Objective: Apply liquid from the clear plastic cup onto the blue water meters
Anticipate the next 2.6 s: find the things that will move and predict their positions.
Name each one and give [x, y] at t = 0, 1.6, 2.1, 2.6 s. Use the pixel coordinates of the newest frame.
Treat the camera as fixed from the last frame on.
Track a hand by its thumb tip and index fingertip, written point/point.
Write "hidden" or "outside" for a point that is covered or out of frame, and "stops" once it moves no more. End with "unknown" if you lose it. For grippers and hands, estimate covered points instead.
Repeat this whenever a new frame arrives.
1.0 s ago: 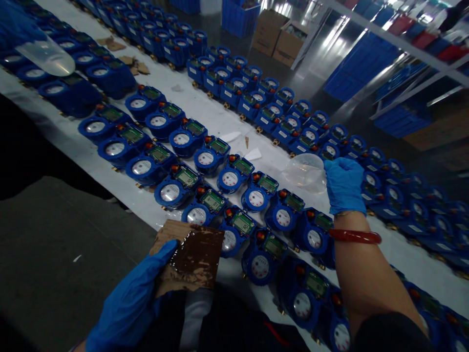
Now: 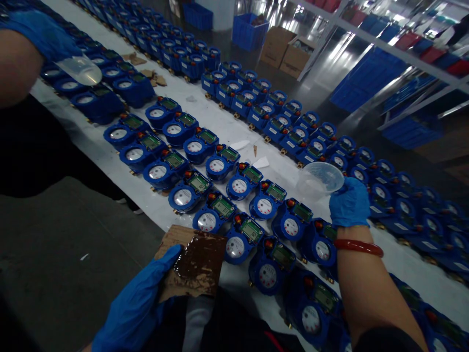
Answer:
clear plastic measuring cup: [320, 182] [298, 171] [304, 164] [294, 160]
brown-stained cardboard piece: [192, 263] [127, 232] [138, 234] [138, 231]
left hand: [172, 279]/[172, 244] [114, 250]/[98, 208] [119, 253]/[127, 221] [119, 247]/[125, 217]
right hand: [337, 188]/[335, 186] [317, 175]/[312, 175] [318, 167]/[315, 166] [302, 165]/[304, 164]

